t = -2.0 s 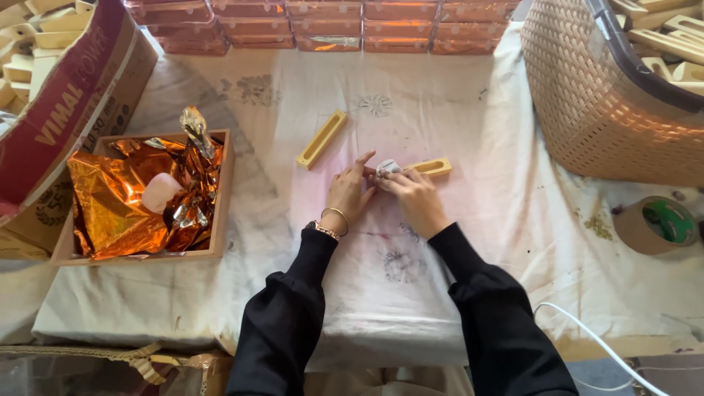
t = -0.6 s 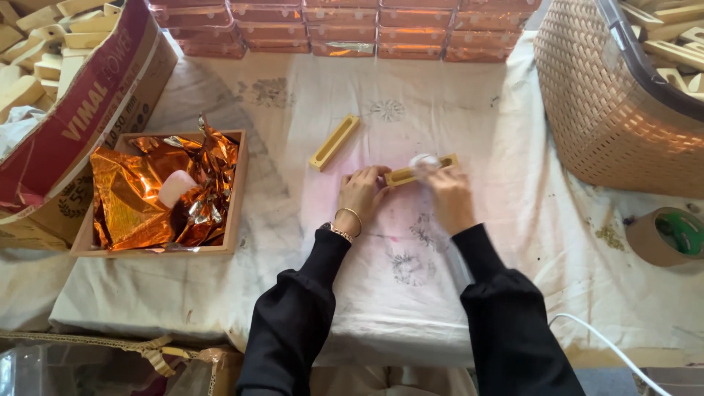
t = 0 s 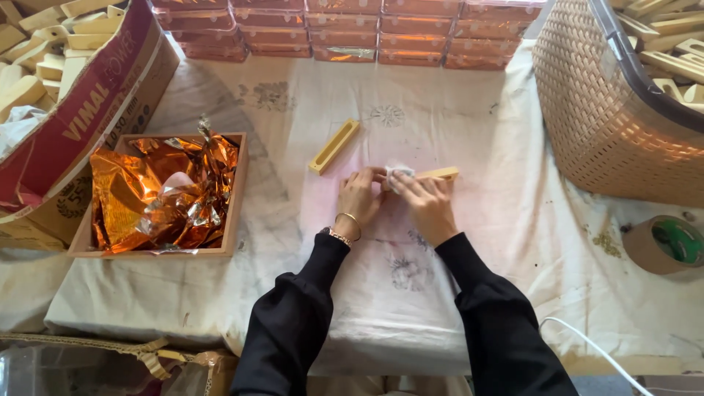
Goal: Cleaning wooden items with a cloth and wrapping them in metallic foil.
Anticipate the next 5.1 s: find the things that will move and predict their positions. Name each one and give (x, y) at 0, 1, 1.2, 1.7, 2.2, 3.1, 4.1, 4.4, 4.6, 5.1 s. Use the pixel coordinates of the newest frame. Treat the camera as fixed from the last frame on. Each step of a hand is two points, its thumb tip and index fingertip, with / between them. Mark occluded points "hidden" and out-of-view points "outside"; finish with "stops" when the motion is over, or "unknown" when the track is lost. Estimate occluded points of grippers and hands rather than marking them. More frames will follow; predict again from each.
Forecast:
small white wiping cloth: (399, 175) (407, 167) (427, 164) (415, 170) (407, 176) (408, 174) (427, 170) (414, 171) (443, 164) (447, 161)
right hand: (410, 193)/(394, 178) (420, 190)/(405, 175) (436, 184)/(420, 173) (428, 191)/(412, 181) (426, 197)/(407, 184) (423, 195)/(407, 183) (431, 190)/(418, 179) (424, 191)/(410, 178) (445, 185)/(433, 171) (449, 182)/(437, 167)

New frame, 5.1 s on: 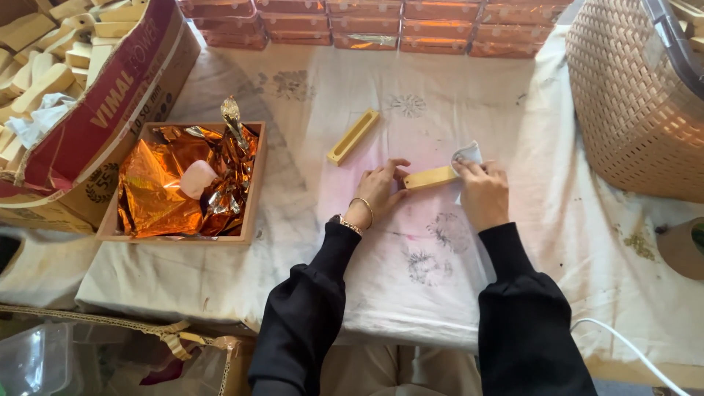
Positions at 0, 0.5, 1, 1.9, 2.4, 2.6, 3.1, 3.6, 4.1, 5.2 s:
wooden block with end holes: (438, 176) (436, 176) (439, 177) (446, 177) (447, 175) (437, 176) (431, 176) (432, 171) (437, 156) (426, 173)
slotted wooden block: (353, 136) (353, 136) (353, 136) (353, 136) (353, 136) (353, 136) (358, 134) (358, 139) (420, 176) (425, 183)
small white wiping cloth: (466, 157) (464, 158) (466, 158) (421, 171) (415, 172) (466, 154) (522, 160) (514, 166) stops
left hand: (407, 193)/(406, 165) (405, 193)/(407, 166) (406, 194)/(407, 166) (406, 195)/(407, 165) (404, 194)/(407, 164) (405, 194)/(407, 163) (378, 166)/(375, 149) (347, 161)/(342, 139) (397, 189)/(388, 142) (394, 180)/(395, 155)
right hand: (467, 179)/(455, 163) (462, 177)/(453, 163) (463, 176)/(454, 165) (428, 193)/(411, 183) (421, 196)/(408, 184) (464, 178)/(453, 162) (470, 166)/(493, 143) (443, 185)/(443, 167) (457, 167)/(464, 146) (443, 189)/(447, 163)

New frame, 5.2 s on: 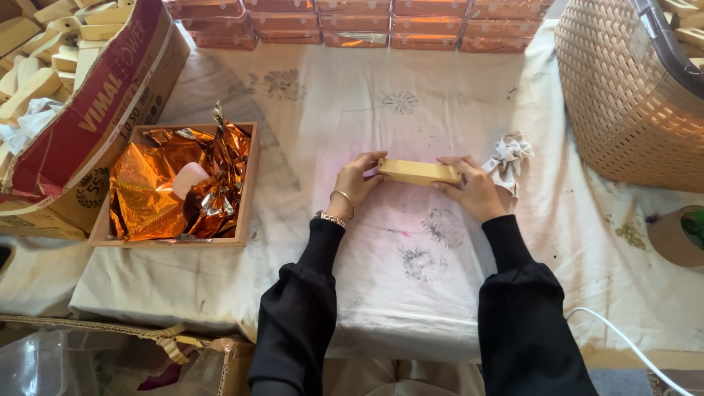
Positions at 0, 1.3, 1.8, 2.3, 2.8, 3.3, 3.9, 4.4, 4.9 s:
wooden block with end holes: (418, 169) (422, 170) (421, 164) (417, 165) (402, 179) stops
slotted wooden block: (417, 179) (422, 180) (420, 174) (417, 175) (402, 189) stops
orange and silver foil sheet: (148, 194) (148, 194) (148, 194) (148, 194) (148, 194) (148, 194) (148, 194) (148, 194) (175, 186)
left hand: (386, 178)/(386, 152) (382, 181)/(381, 149) (380, 178)/(374, 144) (377, 179)/(373, 143) (382, 170)/(363, 137) (175, 83)/(167, 71) (190, 173)/(192, 179) (205, 194)/(183, 169) (203, 186)/(170, 165)
right hand: (435, 185)/(439, 159) (453, 185)/(455, 159) (453, 178)/(458, 150) (450, 176)/(455, 156) (436, 159)/(443, 144) (228, 172)/(216, 148) (199, 199)/(194, 197) (206, 193)/(179, 168) (208, 191)/(203, 190)

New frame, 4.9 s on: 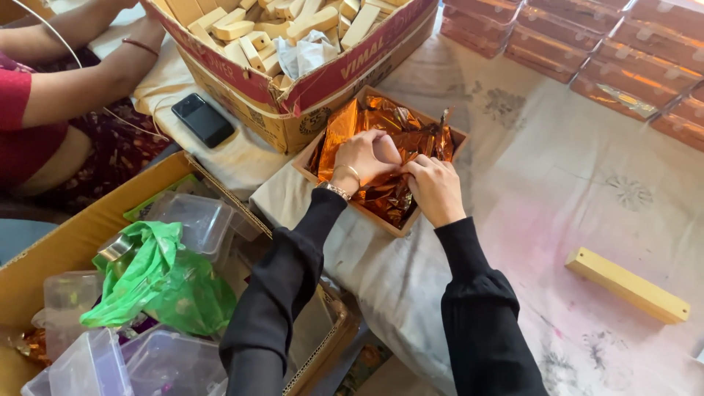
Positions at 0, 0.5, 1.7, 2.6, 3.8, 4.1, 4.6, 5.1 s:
orange and silver foil sheet: (380, 154) (405, 162) (446, 154) (596, 229) (664, 303) (637, 281) (665, 280) (683, 284)
pale pink stone: (386, 151) (387, 139) (402, 157) (393, 125) (390, 159) stops
left hand: (399, 165)/(384, 133) (405, 154)/(383, 121) (410, 169)/(399, 140) (406, 121)/(397, 117) (639, 293)/(651, 259) (613, 249)/(603, 208) (640, 278)/(646, 260) (615, 342)/(682, 309)
right hand: (409, 176)/(405, 172) (428, 168)/(426, 160) (473, 161)/(472, 158) (691, 259)/(687, 252) outside (667, 285)/(703, 273) (678, 287)/outside outside

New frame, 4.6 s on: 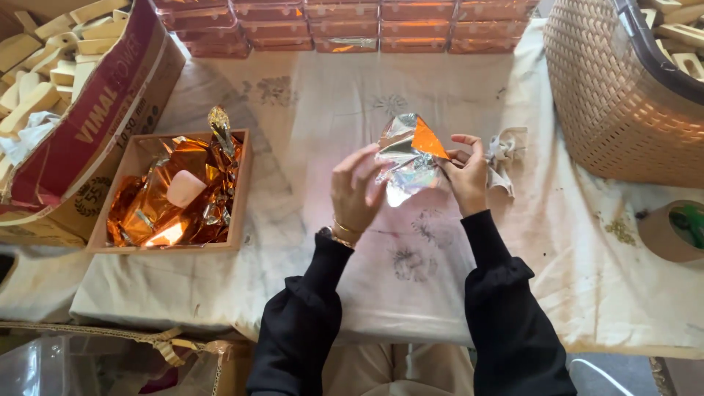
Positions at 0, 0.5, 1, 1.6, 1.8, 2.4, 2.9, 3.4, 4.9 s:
wooden block with end holes: (414, 168) (414, 168) (414, 168) (413, 173) (428, 165) (449, 126) (398, 159) (403, 161) (408, 163)
slotted wooden block: (414, 178) (414, 178) (414, 178) (410, 182) (425, 175) (441, 133) (394, 168) (399, 170) (411, 174)
orange and silver foil sheet: (412, 157) (429, 153) (396, 138) (357, 128) (361, 138) (388, 155) (400, 145) (403, 145) (397, 142)
left hand: (383, 167)/(374, 153) (417, 218)/(425, 171) (375, 167)/(387, 143) (369, 162)/(369, 153) (379, 179)/(384, 160) (419, 218)/(414, 183) (425, 218)/(419, 191) (378, 190)/(376, 181) (383, 182)/(373, 161)
right hand: (435, 156)/(454, 138) (458, 146)/(465, 136) (457, 147)/(451, 124) (424, 188)/(430, 169) (440, 180)/(449, 162) (448, 148)/(469, 139) (406, 178)/(418, 159) (410, 180)/(424, 163) (450, 170)/(454, 159)

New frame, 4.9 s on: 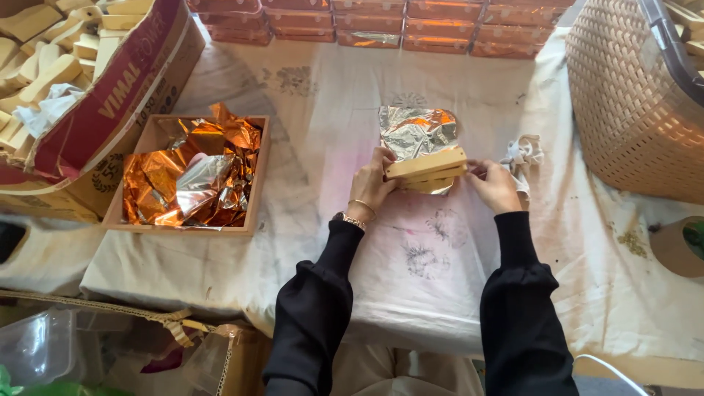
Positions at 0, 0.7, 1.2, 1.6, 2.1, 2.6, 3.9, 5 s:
wooden block with end holes: (426, 164) (418, 151) (424, 167) (426, 168) (428, 171) (427, 171) (431, 167) (429, 162)
slotted wooden block: (428, 175) (427, 161) (426, 176) (427, 178) (428, 181) (427, 181) (430, 179) (427, 175)
orange and silver foil sheet: (419, 141) (410, 134) (414, 134) (414, 134) (429, 137) (426, 149) (430, 166) (426, 158)
left hand: (400, 181)/(392, 159) (399, 173)/(377, 155) (400, 183)/(392, 153) (401, 185)/(395, 150) (398, 188)/(393, 161) (397, 195)/(391, 161) (406, 198)/(403, 194) (389, 179)/(391, 149)
right hand: (466, 174)/(470, 164) (454, 163)/(456, 149) (451, 175)/(446, 142) (444, 181)/(448, 150) (448, 184)/(452, 158) (450, 185)/(455, 156) (449, 180)/(458, 155) (449, 175)/(456, 156)

